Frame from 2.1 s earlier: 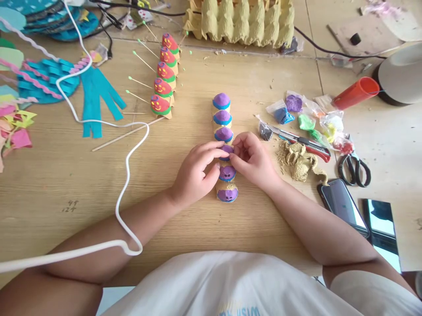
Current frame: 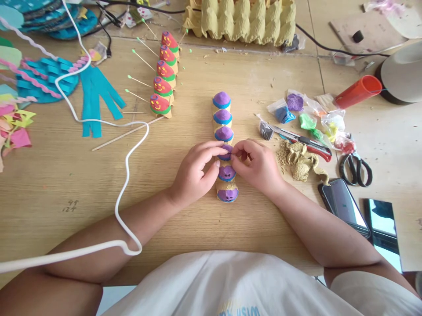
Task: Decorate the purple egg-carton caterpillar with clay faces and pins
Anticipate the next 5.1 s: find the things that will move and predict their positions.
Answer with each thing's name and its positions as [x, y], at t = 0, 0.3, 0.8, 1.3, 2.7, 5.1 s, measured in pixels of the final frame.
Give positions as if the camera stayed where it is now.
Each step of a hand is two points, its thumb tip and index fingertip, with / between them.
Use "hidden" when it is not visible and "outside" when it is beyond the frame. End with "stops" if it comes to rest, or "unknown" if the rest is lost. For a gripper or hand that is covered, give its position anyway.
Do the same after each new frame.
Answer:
right hand: [234, 157]/[233, 158] [234, 158]/[234, 158] [232, 156]/[234, 155] [233, 158]/[232, 157] [233, 157]/[232, 158] [248, 141]/[249, 148]

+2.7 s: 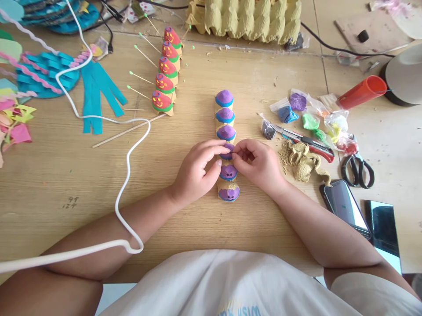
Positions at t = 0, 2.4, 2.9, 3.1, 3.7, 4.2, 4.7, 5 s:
right hand: [235, 156]/[234, 157] [250, 140]/[251, 148] [256, 154]/[257, 157] [258, 157]/[265, 159] [246, 166]/[233, 155] [249, 164]/[238, 152] [246, 158]/[237, 151] [244, 159]/[234, 150]

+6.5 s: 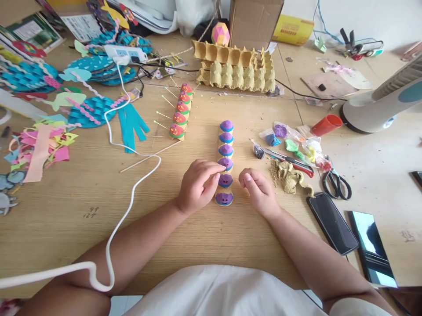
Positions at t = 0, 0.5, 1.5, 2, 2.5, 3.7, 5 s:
left hand: [217, 174]/[225, 169] [217, 178]/[227, 174] [228, 185]/[230, 185] [224, 179]/[228, 180] [220, 172]/[222, 169] [219, 171]/[222, 169] [231, 193]/[233, 191]
right hand: [244, 174]/[243, 187] [238, 179]/[239, 190] [232, 187]/[227, 188] [235, 180]/[233, 183] [229, 185]/[232, 178] [229, 185]/[227, 185] [232, 194]/[233, 194]

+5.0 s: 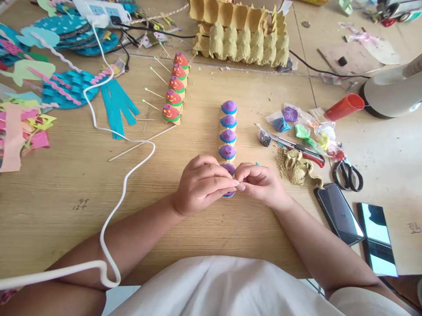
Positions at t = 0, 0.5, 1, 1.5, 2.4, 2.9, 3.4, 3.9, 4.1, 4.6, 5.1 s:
tiny black clay strip: [237, 183] [235, 183] [235, 181] [227, 167] [231, 163] [229, 164] [234, 167] [238, 174] [237, 177] stops
left hand: [235, 185]/[237, 184] [231, 185]/[232, 186] [231, 183]/[236, 183] [223, 170]/[226, 171] [221, 166]/[229, 165] [220, 164]/[229, 163] [223, 169]/[233, 168] [234, 181]/[237, 175] [237, 181]/[237, 179] [233, 178]/[234, 180] [233, 177]/[233, 178]
right hand: [236, 186]/[237, 187] [238, 184]/[231, 182] [233, 189]/[234, 187] [247, 169]/[247, 178] [239, 172]/[238, 176] [237, 174]/[236, 176] [242, 169]/[238, 182] [238, 174]/[237, 185] [236, 177]/[236, 187] [239, 175]/[233, 183] [235, 178]/[235, 180]

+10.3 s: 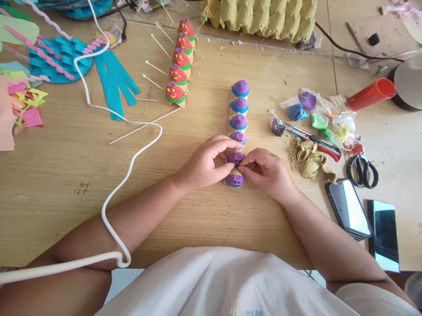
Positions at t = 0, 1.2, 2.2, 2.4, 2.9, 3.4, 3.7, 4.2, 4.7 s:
left hand: [232, 163]/[244, 148] [232, 166]/[236, 167] [233, 165]/[231, 171] [233, 165]/[232, 171] [230, 163]/[234, 168] [233, 166]/[231, 173] [233, 165]/[227, 175] [229, 160]/[234, 166] [227, 152]/[235, 147]
right hand: [239, 167]/[240, 169] [239, 167]/[240, 168] [239, 166]/[240, 168] [239, 167]/[241, 168] [239, 167]/[240, 168] [240, 167]/[240, 168] [239, 167]/[239, 168] [249, 160]/[245, 162] [238, 167]/[239, 148]

